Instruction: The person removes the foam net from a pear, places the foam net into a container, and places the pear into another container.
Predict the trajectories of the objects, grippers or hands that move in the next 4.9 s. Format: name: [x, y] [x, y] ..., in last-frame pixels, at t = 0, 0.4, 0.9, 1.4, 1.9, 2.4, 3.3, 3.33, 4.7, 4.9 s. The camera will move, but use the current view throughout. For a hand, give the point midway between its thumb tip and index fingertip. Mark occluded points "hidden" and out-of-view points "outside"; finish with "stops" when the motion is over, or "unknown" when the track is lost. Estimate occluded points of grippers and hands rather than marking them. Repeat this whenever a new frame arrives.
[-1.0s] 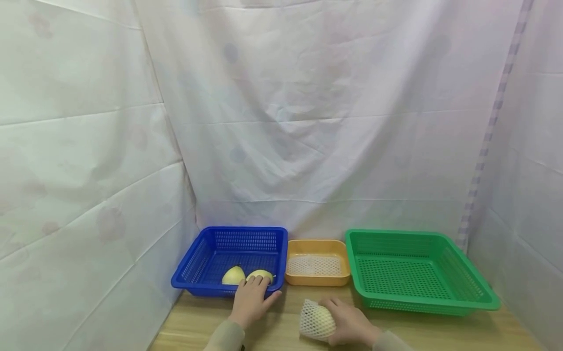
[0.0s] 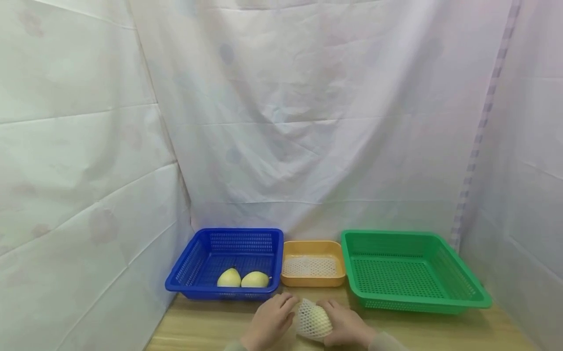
left hand: [296, 309] [292, 313] [299, 311] [298, 314] [306, 317] [303, 317] [317, 328] stops

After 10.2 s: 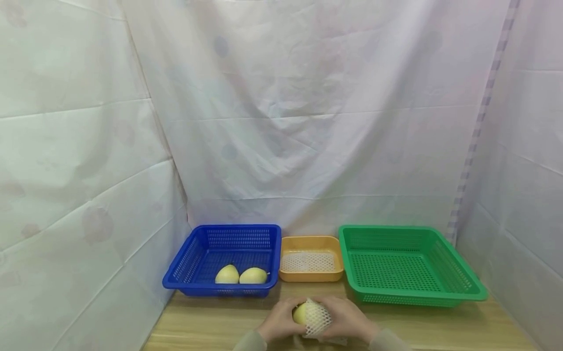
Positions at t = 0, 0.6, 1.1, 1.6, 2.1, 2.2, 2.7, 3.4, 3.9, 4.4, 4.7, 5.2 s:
yellow pear: [308, 316] [308, 316] [306, 315] [303, 315] [299, 314] [298, 314] [294, 314] [288, 314] stops
white foam net: [319, 319] [321, 320] [323, 321] [325, 321] [326, 321] [326, 321] [327, 319] [328, 301] [325, 265] [314, 250] [315, 250] [315, 259]
left hand: [309, 319] [310, 318] [311, 318] [307, 317] [302, 316] [301, 316] [295, 314] [289, 314] stops
right hand: [315, 321] [316, 320] [319, 318] [320, 317] [320, 315] [320, 315] [328, 315] [331, 297] [331, 265] [322, 247] [322, 249] [322, 265]

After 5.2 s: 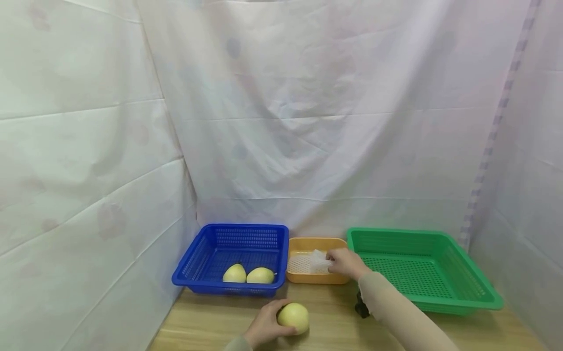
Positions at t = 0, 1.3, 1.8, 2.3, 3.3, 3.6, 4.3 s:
right hand: [329, 267] [325, 266] [319, 275] [323, 270] [357, 283] [360, 290] [361, 294]

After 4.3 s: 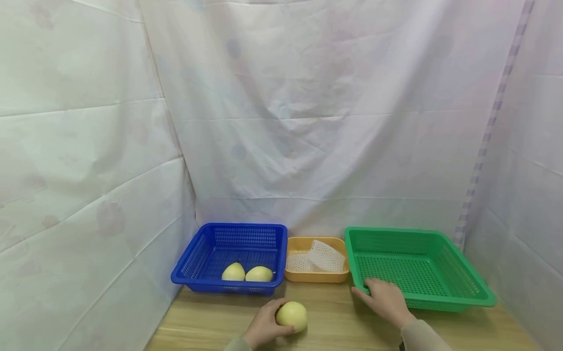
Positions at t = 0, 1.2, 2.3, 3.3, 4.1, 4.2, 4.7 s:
right hand: [359, 292] [318, 272] [313, 274] [317, 267] [347, 279] [351, 282] [357, 290]

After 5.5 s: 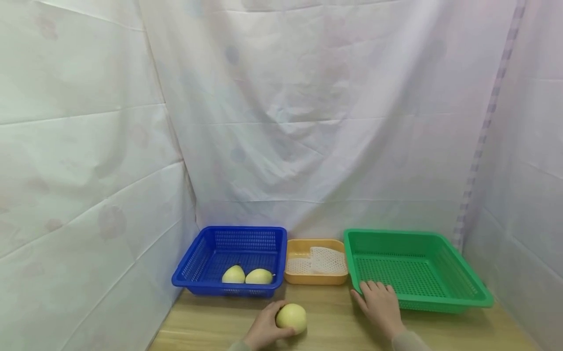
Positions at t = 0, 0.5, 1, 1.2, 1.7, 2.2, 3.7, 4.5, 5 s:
yellow pear: [291, 319] [292, 320] [295, 316] [296, 315] [293, 305] [288, 295] [265, 262] [260, 251] [257, 251]
left hand: [292, 320] [293, 321] [297, 320] [298, 317] [295, 306] [290, 296] [266, 264] [261, 253] [259, 252]

